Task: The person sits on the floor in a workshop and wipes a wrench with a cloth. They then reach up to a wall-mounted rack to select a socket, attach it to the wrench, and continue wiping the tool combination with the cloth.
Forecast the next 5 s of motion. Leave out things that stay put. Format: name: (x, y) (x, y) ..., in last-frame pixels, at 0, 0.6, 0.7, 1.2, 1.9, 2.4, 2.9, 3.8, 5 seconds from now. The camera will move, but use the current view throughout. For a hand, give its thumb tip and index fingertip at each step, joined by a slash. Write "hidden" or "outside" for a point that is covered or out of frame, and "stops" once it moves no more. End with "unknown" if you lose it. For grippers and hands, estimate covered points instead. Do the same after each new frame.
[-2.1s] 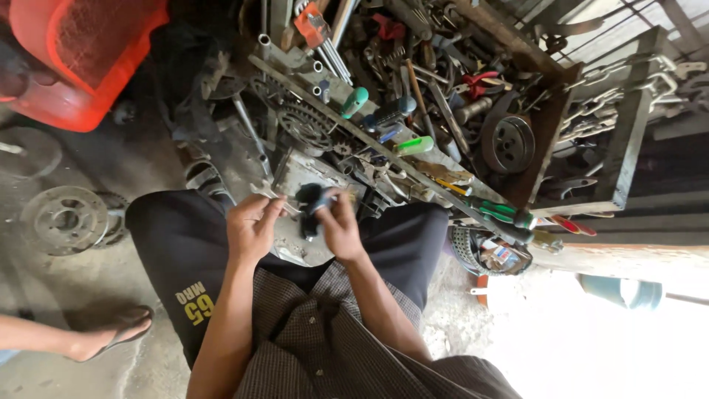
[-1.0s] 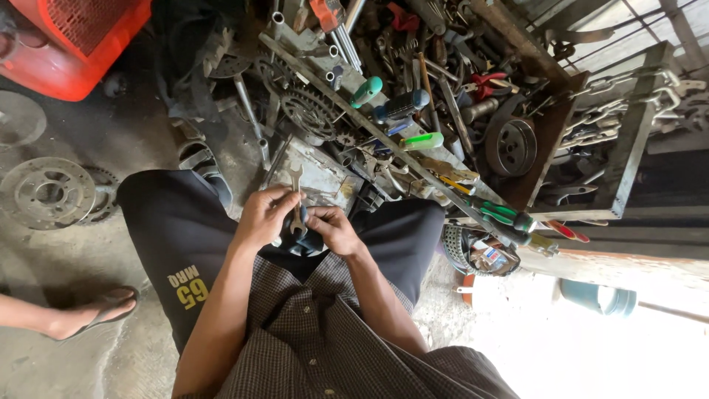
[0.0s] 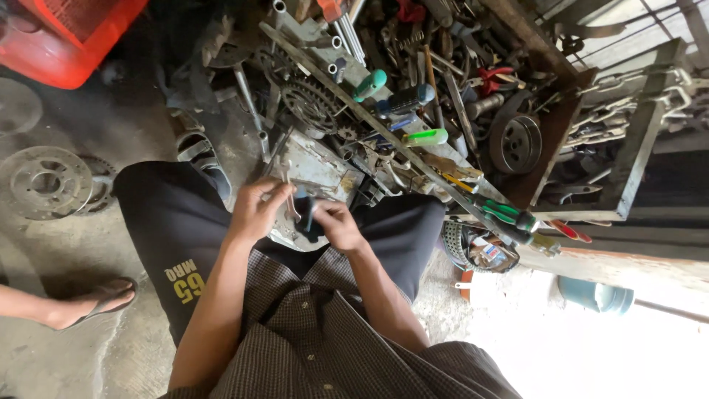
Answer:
silver open-end wrench: (290, 197) (313, 184) (314, 187) (314, 193) (326, 195) (324, 205) (319, 202) (313, 214) (309, 214)
dark blue cloth: (307, 215) (305, 212) (307, 212) (306, 214) (317, 209) (324, 188) (317, 187) (327, 199) (321, 208)
left hand: (290, 192)/(295, 193) (302, 200)/(296, 202) (302, 201)/(297, 204) (301, 202)/(304, 219) (315, 207)/(310, 216) (312, 205)/(310, 219) (320, 212)/(316, 223) (314, 220)/(305, 229) (300, 215)/(294, 237)
right hand: (313, 207)/(303, 213) (313, 201)/(302, 199) (317, 198)/(304, 196) (320, 199)/(305, 199) (327, 198)/(319, 200) (341, 178)/(329, 174) (331, 179)/(319, 177) (341, 181)/(330, 183) (335, 194)/(328, 193)

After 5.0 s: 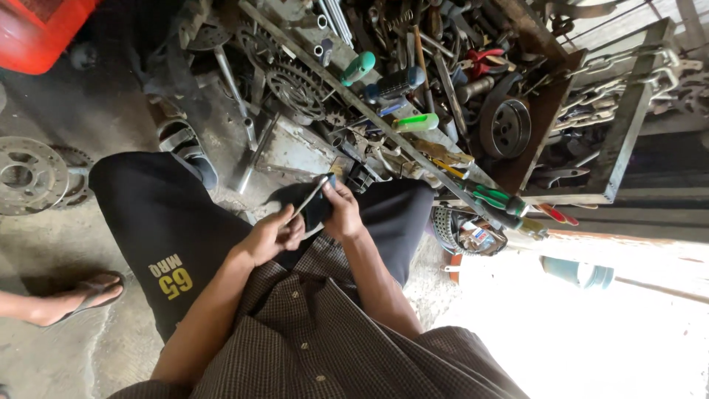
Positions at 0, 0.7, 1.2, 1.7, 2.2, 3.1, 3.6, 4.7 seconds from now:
silver open-end wrench: (299, 208) (284, 205) (280, 199) (253, 186) (266, 163) (288, 203) stops
dark blue cloth: (311, 202) (319, 193) (301, 206) (290, 197) (290, 213) (294, 190) (306, 178) (308, 179)
left hand: (289, 209)/(285, 232) (280, 202)/(280, 227) (300, 210)/(284, 208) (281, 194)/(255, 208) (289, 182)/(268, 189) (288, 207)/(282, 215) (282, 201)/(281, 226) (285, 206)/(282, 225)
right hand: (325, 187)/(317, 185) (345, 176)/(337, 178) (313, 191)/(302, 184) (310, 197)/(313, 194) (296, 233)/(287, 206) (310, 173)/(296, 173) (310, 186)/(302, 180) (334, 169)/(321, 162)

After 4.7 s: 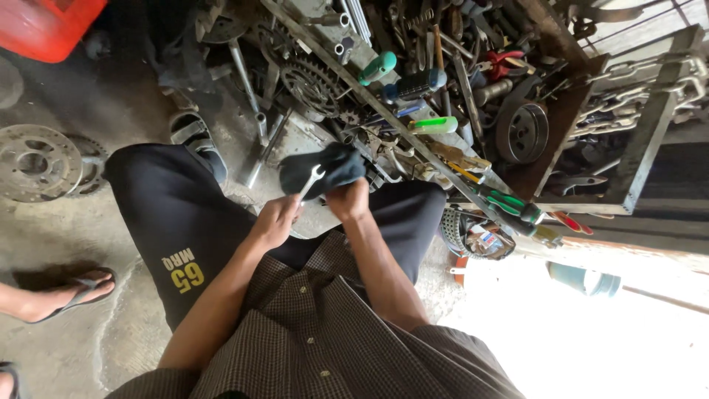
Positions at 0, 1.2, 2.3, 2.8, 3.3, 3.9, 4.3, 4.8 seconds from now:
silver open-end wrench: (300, 197) (285, 188) (290, 189) (282, 190) (288, 192) (279, 191) (296, 197) (287, 197)
dark blue cloth: (321, 171) (320, 168) (320, 162) (306, 162) (294, 171) (303, 160) (307, 170) (299, 165)
left hand: (297, 196)/(293, 216) (277, 187)/(272, 212) (292, 193)/(289, 208) (286, 191)/(282, 199) (293, 193)/(287, 203) (276, 190)/(283, 208) (294, 198)/(297, 217) (290, 194)/(291, 213)
right hand: (347, 162)/(335, 154) (320, 167)/(314, 160) (308, 171)/(303, 164) (298, 176)/(294, 165) (302, 167)/(295, 167) (305, 167)/(295, 168) (306, 168)/(296, 172) (296, 175)/(294, 166)

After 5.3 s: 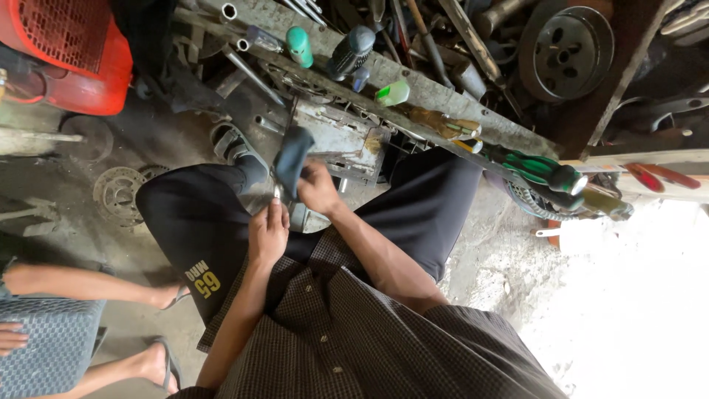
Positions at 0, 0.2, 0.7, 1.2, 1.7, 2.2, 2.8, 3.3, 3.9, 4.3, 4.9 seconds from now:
dark blue cloth: (292, 160) (291, 166) (289, 166) (293, 167) (290, 172) (286, 178) (290, 174) (289, 181) (291, 170) (295, 169) (300, 160)
left hand: (277, 200)/(287, 220) (277, 201)/(287, 216) (272, 201)/(277, 217) (264, 202)/(290, 213) (263, 197)/(278, 221) (261, 196)/(278, 221) (276, 203)/(293, 223) (281, 205)/(294, 223) (286, 209)/(292, 219) (275, 203)/(289, 227) (268, 203)/(292, 219)
right hand: (289, 173)/(283, 170) (288, 172)/(281, 171) (285, 172)/(278, 175) (290, 170)/(281, 173) (287, 173)/(279, 177) (285, 179)/(280, 184) (282, 174)/(274, 181) (283, 179)/(275, 184) (294, 165)/(282, 170) stops

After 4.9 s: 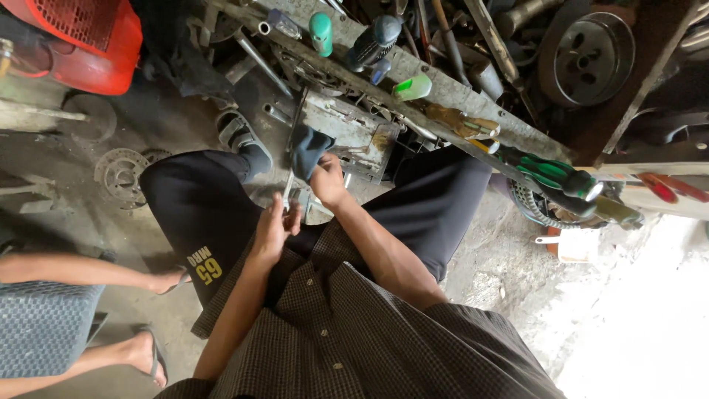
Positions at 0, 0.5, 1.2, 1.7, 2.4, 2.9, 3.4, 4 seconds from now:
silver open-end wrench: (287, 191) (282, 179) (290, 177) (269, 159) (243, 162) (254, 153) stops
dark blue cloth: (308, 151) (287, 165) (297, 160) (292, 164) (278, 174) (285, 180) (293, 160) (294, 155)
left hand: (275, 192)/(298, 210) (274, 185)/(294, 206) (270, 180)/(298, 200) (280, 154)/(273, 160) (218, 136)/(231, 141) (249, 153)/(253, 137) (256, 149)/(248, 144) (255, 151)/(249, 152)
right hand: (301, 157)/(295, 162) (297, 166)/(287, 170) (296, 164)/(289, 167) (287, 181)/(279, 176) (281, 189)/(270, 183) (283, 183)/(276, 185) (284, 168)/(277, 170) (292, 167)/(284, 169)

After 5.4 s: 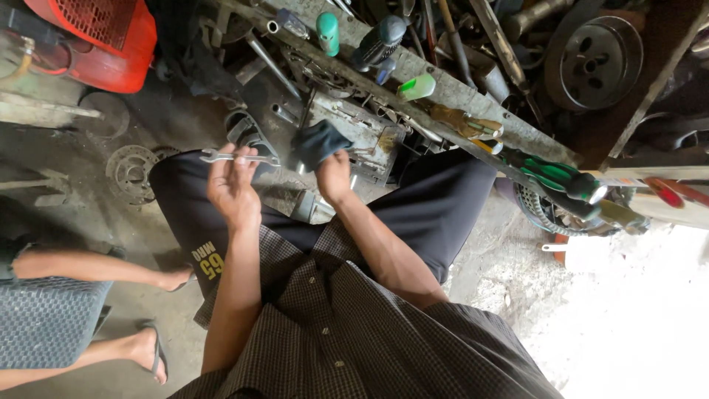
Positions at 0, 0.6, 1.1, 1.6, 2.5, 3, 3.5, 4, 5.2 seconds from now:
silver open-end wrench: (240, 158) (259, 164) (273, 164) (236, 155) (249, 158) (258, 162) (261, 159) (258, 160) (287, 150)
dark blue cloth: (319, 144) (297, 162) (302, 173) (317, 160) (333, 142) (294, 160) (297, 158) (302, 153) (289, 169)
left hand: (244, 159)/(236, 146) (268, 164)/(264, 156) (279, 168)/(280, 165) (243, 159)/(241, 155) (246, 157)/(248, 163) (261, 160)/(256, 159) (265, 157)/(254, 155) (257, 159)/(250, 155) (284, 179)/(280, 182)
right hand: (313, 146)/(303, 149) (295, 174)/(285, 167) (296, 164)/(284, 164) (326, 144)/(304, 148) (323, 146)/(321, 138) (294, 165)/(296, 157) (293, 162)/(299, 150) (305, 159)/(298, 158) (288, 175)/(282, 176)

